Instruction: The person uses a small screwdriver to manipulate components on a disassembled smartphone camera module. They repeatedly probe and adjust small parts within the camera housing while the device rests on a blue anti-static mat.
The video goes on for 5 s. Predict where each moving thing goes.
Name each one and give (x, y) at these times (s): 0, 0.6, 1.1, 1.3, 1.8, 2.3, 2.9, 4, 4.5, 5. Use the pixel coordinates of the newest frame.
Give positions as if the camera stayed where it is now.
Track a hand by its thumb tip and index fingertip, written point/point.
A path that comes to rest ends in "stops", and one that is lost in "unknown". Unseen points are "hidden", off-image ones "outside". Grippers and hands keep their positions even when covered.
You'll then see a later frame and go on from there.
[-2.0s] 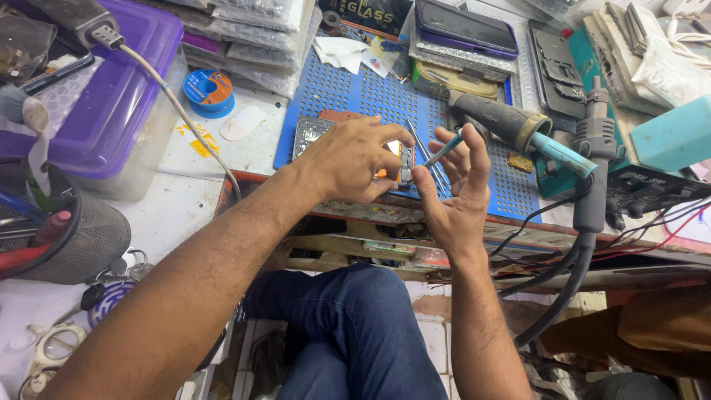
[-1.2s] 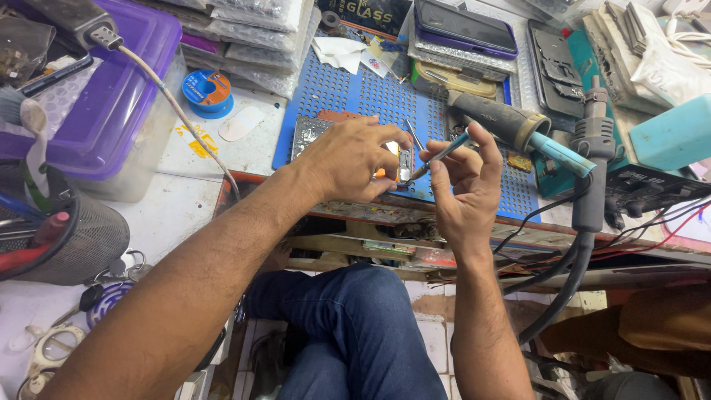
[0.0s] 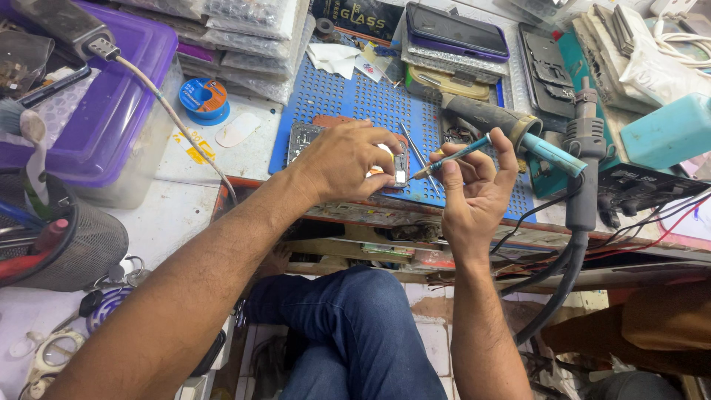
small blue precision screwdriver: (453, 157) (440, 150) (435, 147) (431, 150) (429, 146) (433, 138) (440, 140) (455, 138) (496, 143) (687, 221)
left hand: (390, 184)/(385, 180) (387, 180)/(385, 177) (386, 180)/(384, 177) (387, 180)/(386, 177) (389, 181)/(388, 174) (387, 181)/(385, 176) (394, 168)/(393, 164) (352, 112)/(349, 112) (351, 107)/(352, 104) (361, 103)/(357, 103)
right hand: (449, 165)/(496, 133) (437, 156)/(484, 128) (429, 156)/(471, 124) (417, 159)/(456, 132) (421, 154)/(458, 121) (412, 157)/(458, 118) (431, 147)/(482, 116) (440, 145)/(496, 126) (489, 148)/(549, 134) (655, 193)/(666, 195)

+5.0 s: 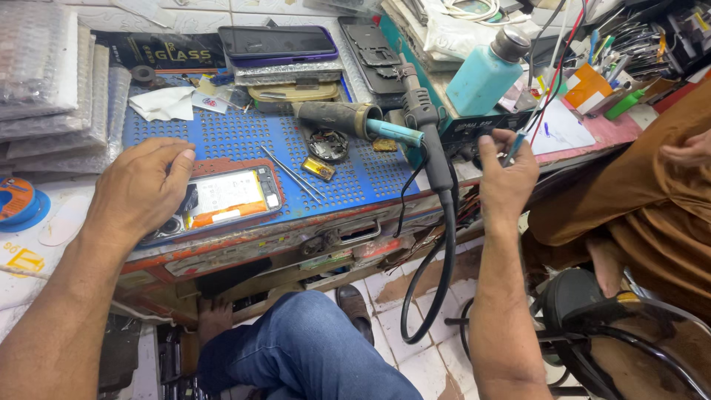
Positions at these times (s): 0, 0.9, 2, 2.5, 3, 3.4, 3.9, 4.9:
small blue precision screwdriver: (514, 148) (489, 148) (493, 148) (495, 143) (490, 143) (491, 145) (479, 139) (479, 143)
right hand: (484, 134)/(493, 132) (458, 137)/(479, 131) (468, 134)/(480, 133) (466, 130)/(479, 135) (464, 130)/(476, 138) (463, 131)/(481, 129) (464, 132)/(483, 124) (476, 134)/(484, 131)

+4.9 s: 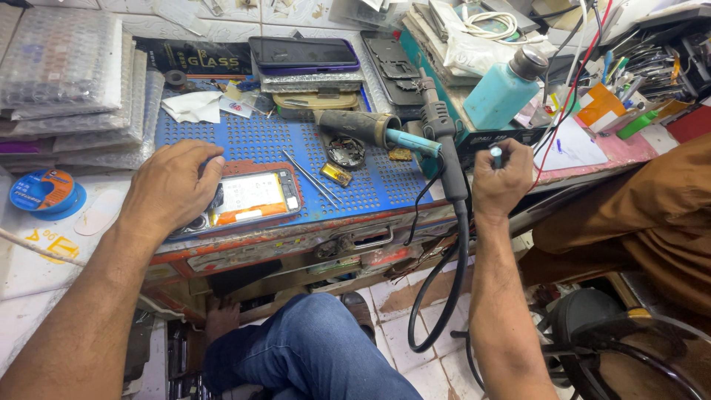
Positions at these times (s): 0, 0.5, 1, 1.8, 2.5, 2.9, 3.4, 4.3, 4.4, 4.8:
small blue precision screwdriver: (497, 158) (445, 248) (232, 155) (218, 148) (256, 129) (284, 134) (359, 161) (300, 191) (247, 197) (201, 207)
left hand: (219, 160)/(218, 153) (205, 157)/(207, 149) (184, 159)/(189, 139) (192, 166)/(195, 143) (209, 173)/(205, 160) (209, 174)/(205, 159) (192, 152)/(192, 133) (180, 257)/(112, 228) (202, 265)/(125, 235) (192, 263)/(125, 237)
right hand: (493, 149)/(502, 147) (416, 227)/(416, 223) (233, 170)/(244, 160) (224, 161)/(231, 164) (239, 142)/(240, 123) (270, 147)/(268, 121) (357, 165)/(357, 137) (299, 200)/(331, 164) (251, 206)/(273, 163) (205, 215)/(214, 170)

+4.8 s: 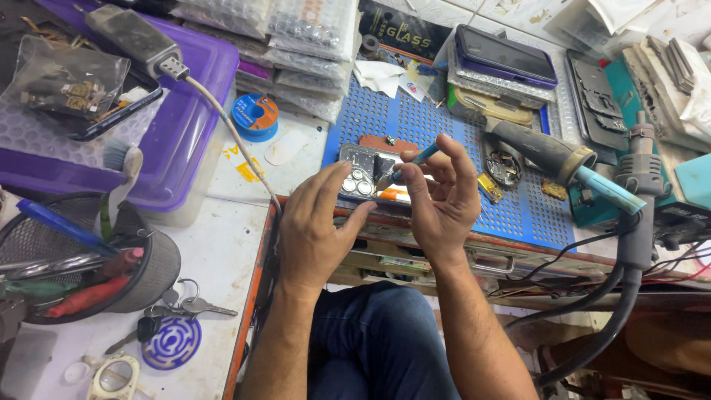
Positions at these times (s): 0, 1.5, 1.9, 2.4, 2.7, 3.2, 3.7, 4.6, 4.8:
small blue precision screwdriver: (411, 163) (401, 161) (403, 160) (400, 165) (402, 161) (395, 159) (396, 163) (414, 158) (414, 157)
left hand: (370, 207)/(345, 163) (370, 203)/(334, 156) (371, 203)/(336, 157) (372, 202)/(338, 156) (373, 201)/(344, 158) (371, 201)/(349, 162) (371, 203)/(371, 182) (374, 202)/(364, 181) (373, 200)/(364, 189)
right hand: (407, 172)/(443, 137) (398, 169)/(430, 135) (398, 169)/(429, 134) (385, 171)/(420, 135) (382, 176)/(425, 130) (382, 184)/(423, 138) (387, 177)/(423, 138) (405, 170)/(452, 129) (403, 166)/(451, 130)

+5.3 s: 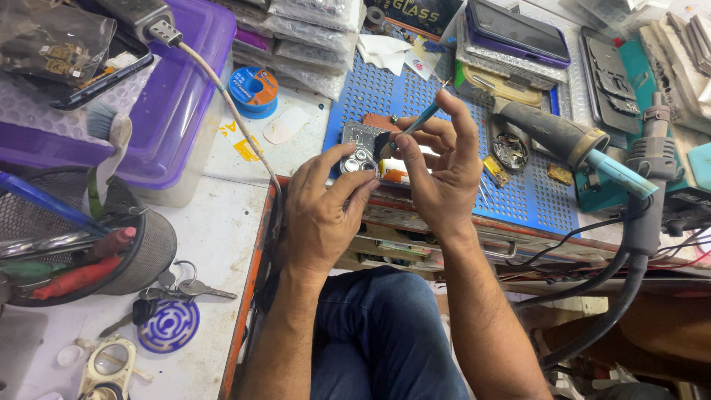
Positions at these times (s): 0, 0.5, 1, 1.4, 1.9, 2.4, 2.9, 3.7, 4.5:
small blue precision screwdriver: (413, 127) (403, 131) (408, 131) (405, 127) (414, 133) (417, 129) (420, 137) (432, 100) (418, 104)
left hand: (379, 186)/(370, 173) (378, 185)/(370, 173) (377, 184)/(369, 172) (368, 175)/(364, 161) stops
right hand: (402, 140)/(446, 98) (388, 143)/(426, 103) (390, 141)/(433, 95) (393, 144)/(438, 103) (397, 143)/(442, 102) (411, 140)/(457, 100) (415, 145)/(465, 105) (426, 109)/(476, 68) (411, 111)/(455, 69)

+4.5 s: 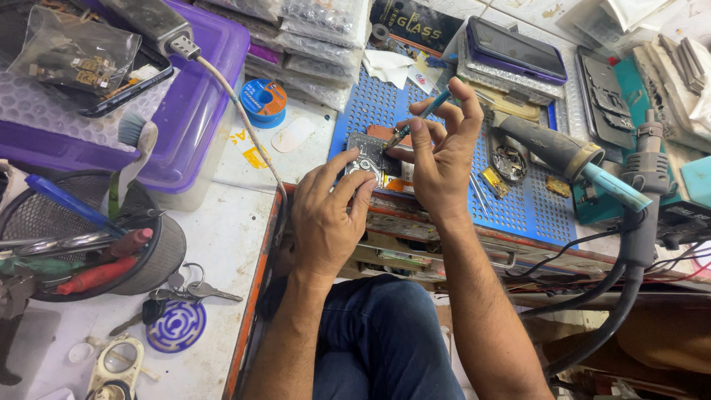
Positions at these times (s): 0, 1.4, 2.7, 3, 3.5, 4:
small blue precision screwdriver: (421, 117) (402, 112) (409, 113) (434, 106) (453, 92) (454, 84)
right hand: (414, 123)/(456, 84) (385, 132)/(424, 86) (395, 125)/(439, 77) (426, 113)/(477, 73) (438, 98)/(445, 74) (413, 109)/(446, 59)

